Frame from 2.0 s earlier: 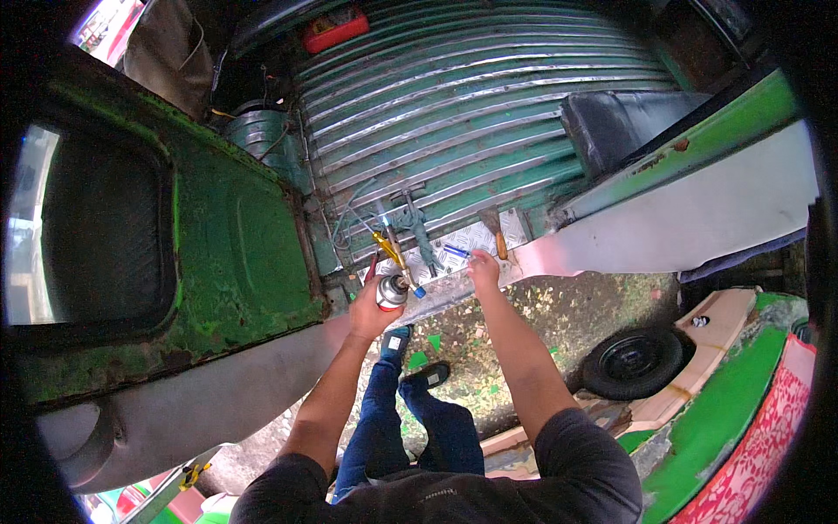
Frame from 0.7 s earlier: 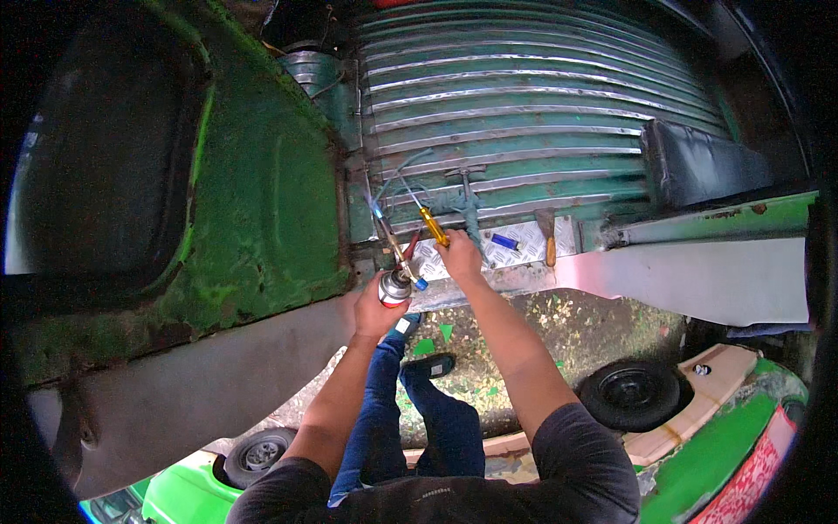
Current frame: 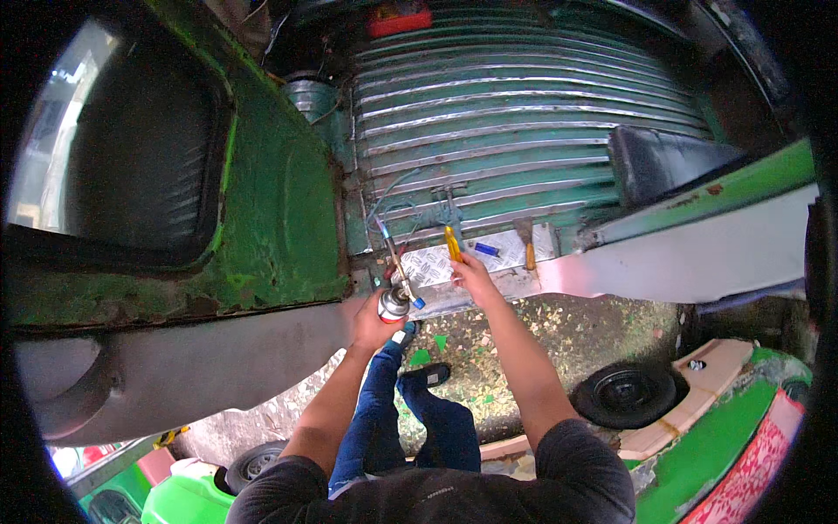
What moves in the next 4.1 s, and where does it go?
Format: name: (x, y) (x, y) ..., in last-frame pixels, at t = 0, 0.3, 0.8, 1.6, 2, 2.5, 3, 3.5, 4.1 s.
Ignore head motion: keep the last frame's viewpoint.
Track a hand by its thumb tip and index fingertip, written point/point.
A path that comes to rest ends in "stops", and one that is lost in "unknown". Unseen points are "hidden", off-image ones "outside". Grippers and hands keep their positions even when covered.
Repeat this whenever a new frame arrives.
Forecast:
gas canister blowtorch: (397, 296) (434, 320) (553, 396) (579, 453) (551, 471) (512, 482) (506, 479) stops
yellow-handled scraper: (448, 229) (537, 321) (602, 470) outside outside outside outside outside outside
left hand: (407, 319)/(385, 289) (434, 346)/(421, 305) (533, 414)/(558, 377) (560, 456)/(589, 447) (537, 468)/(557, 474) (499, 479)/(516, 483) (492, 479)/(510, 478) stops
right hand: (452, 265)/(450, 260) (510, 351)/(512, 336) (547, 461)/(557, 449) (497, 507)/(504, 507) (448, 521)/(449, 523) outside outside outside outside

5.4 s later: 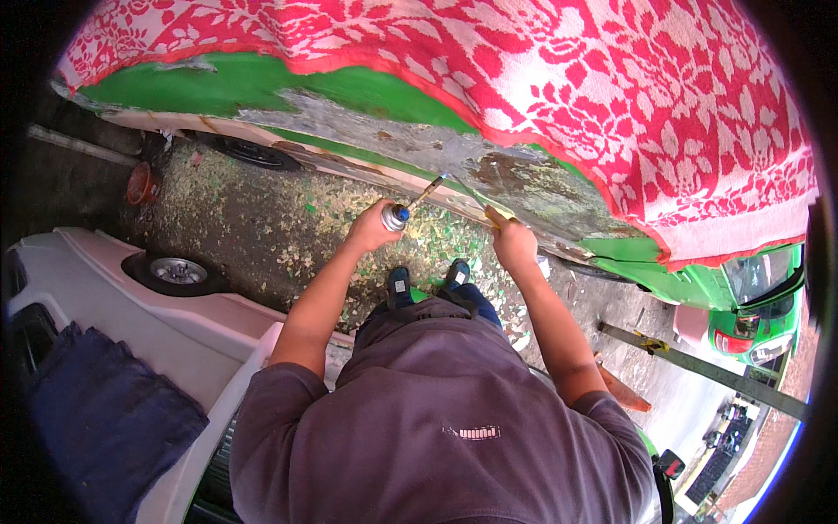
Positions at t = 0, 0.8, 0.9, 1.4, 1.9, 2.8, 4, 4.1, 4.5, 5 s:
gas canister blowtorch: (397, 216) (394, 218) (393, 218) (409, 220) (418, 224) (415, 229) (420, 230) (420, 230) (427, 230) (432, 234)
yellow-handled scraper: (486, 207) (481, 209) (486, 209) (502, 218) (504, 220) (507, 227) (530, 250) (532, 251) (538, 254) (555, 255)
left hand: (400, 235)/(392, 204) (398, 235)/(389, 207) (397, 235)/(388, 208) (411, 240)/(405, 211) (422, 243)/(413, 215) (420, 247)/(408, 218) (424, 246)/(412, 217) (424, 246)/(412, 217) (432, 245)/(419, 218) (441, 248)/(424, 224)
right hand: (496, 229)/(487, 209) (491, 231)/(486, 208) (492, 232)/(489, 210) (510, 241)/(508, 218) (511, 240)/(508, 219) (513, 247)/(513, 225) (532, 273)/(539, 251) (533, 273)/(540, 251) (540, 278)/(546, 256) (558, 277)/(563, 255)

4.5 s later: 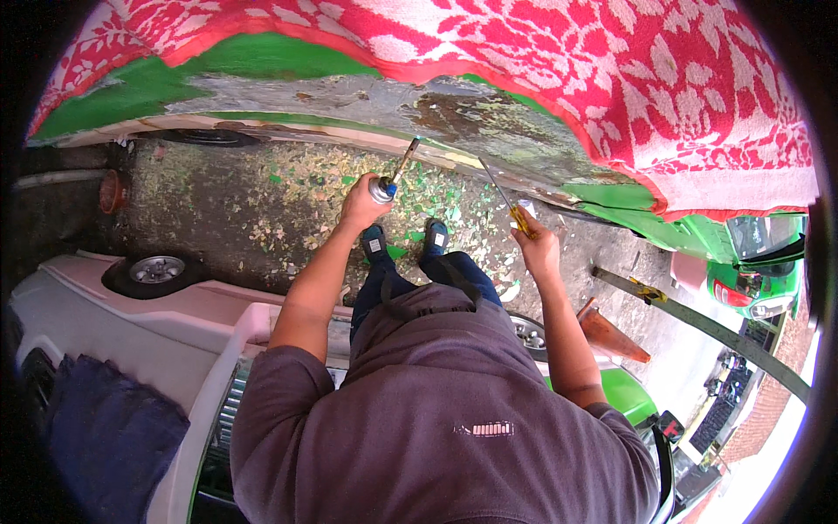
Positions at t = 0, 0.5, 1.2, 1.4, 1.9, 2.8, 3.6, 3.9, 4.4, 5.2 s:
gas canister blowtorch: (385, 189) (392, 192) (391, 192) (390, 192) (389, 191) (393, 192) (394, 196) (393, 194) (401, 197) (394, 193)
yellow-handled scraper: (511, 206) (531, 206) (523, 231) (527, 242) (530, 242) (531, 236) (495, 212) (490, 207) (498, 216) (505, 212)
left hand: (391, 205)/(374, 176) (403, 206)/(382, 182) (399, 207)/(380, 180) (398, 207)/(381, 181) (394, 207)/(378, 180) (400, 205)/(384, 181) (400, 211)/(383, 184) (399, 209)/(382, 184) (406, 211)/(392, 185) (404, 207)/(384, 184)
right hand: (514, 233)/(521, 208) (536, 231)/(541, 206) (525, 253)/(533, 234) (528, 263)/(537, 244) (531, 263)/(539, 243) (532, 256)/(540, 237) (503, 232)/(506, 216) (498, 224)/(499, 210) (506, 233)/(508, 220) (510, 231)/(513, 217)

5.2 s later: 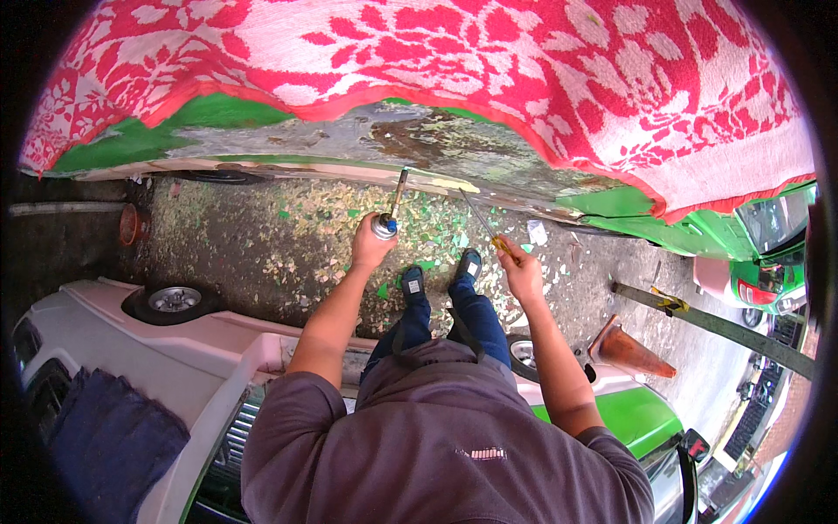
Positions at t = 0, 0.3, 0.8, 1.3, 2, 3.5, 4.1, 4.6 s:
yellow-handled scraper: (492, 234) (493, 236) (494, 237) (495, 239) (497, 237) (454, 201) stops
right hand: (499, 254)/(502, 239) (501, 254)/(503, 238) (500, 255)/(503, 240) (501, 256)/(504, 240) (504, 254)/(506, 239) (464, 223)/(461, 203) (458, 225)/(454, 209) (463, 221)/(460, 205)

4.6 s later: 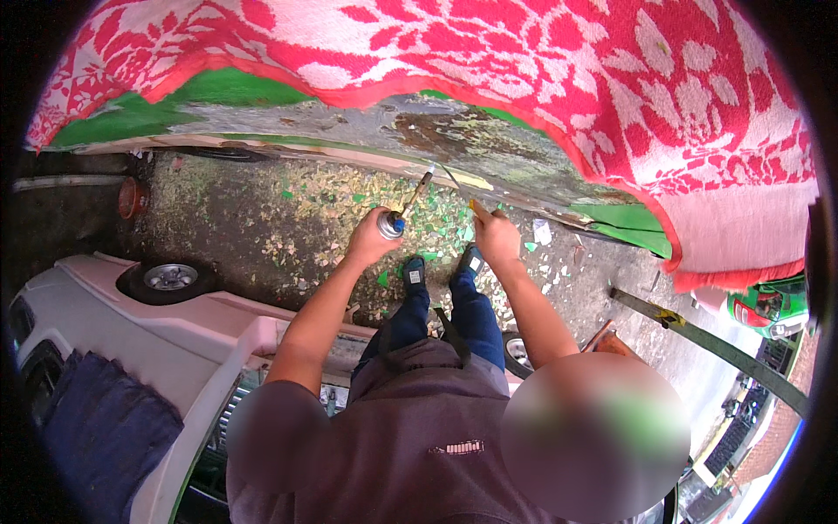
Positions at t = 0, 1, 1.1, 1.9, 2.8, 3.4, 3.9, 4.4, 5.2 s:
gas canister blowtorch: (393, 223) (391, 227) (391, 224) (380, 222) stops
left hand: (401, 241)/(385, 210) (400, 243)/(386, 215) (400, 243)/(385, 215) (393, 240)/(376, 213) (387, 238)/(368, 210) (387, 240)/(370, 212) (389, 238)/(371, 210) stops

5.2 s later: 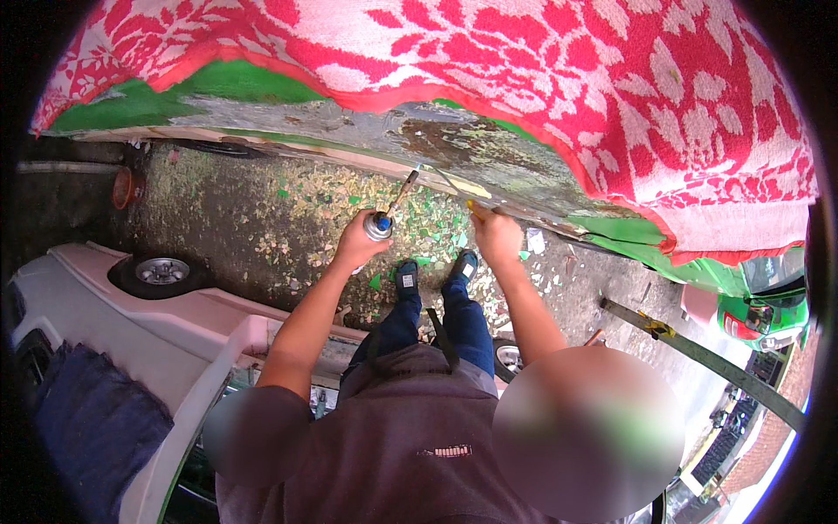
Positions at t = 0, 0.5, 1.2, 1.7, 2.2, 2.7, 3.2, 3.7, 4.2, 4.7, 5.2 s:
gas canister blowtorch: (380, 224) (380, 225) (385, 224) (383, 229) (378, 224) (375, 226) (393, 227) (401, 227) stops
yellow-handled scraper: (467, 202) (472, 202) (468, 199) (468, 201) (468, 202) (469, 203) (510, 226) (514, 251) stops
left hand: (391, 244)/(376, 214) (391, 244)/(376, 215) (397, 242)/(382, 214) (395, 246)/(378, 220) (391, 243)/(375, 218) (388, 243)/(372, 217) (403, 243)/(389, 218) (411, 243)/(397, 220) stops
right hand: (473, 219)/(472, 206) (474, 218)/(476, 210) (475, 214)/(476, 201) (474, 216)/(476, 202) (475, 214)/(477, 202) (478, 219)/(479, 206) (514, 244)/(521, 228) (517, 268)/(525, 253) (515, 270)/(524, 257) (520, 274)/(528, 262) (520, 277)/(528, 264)

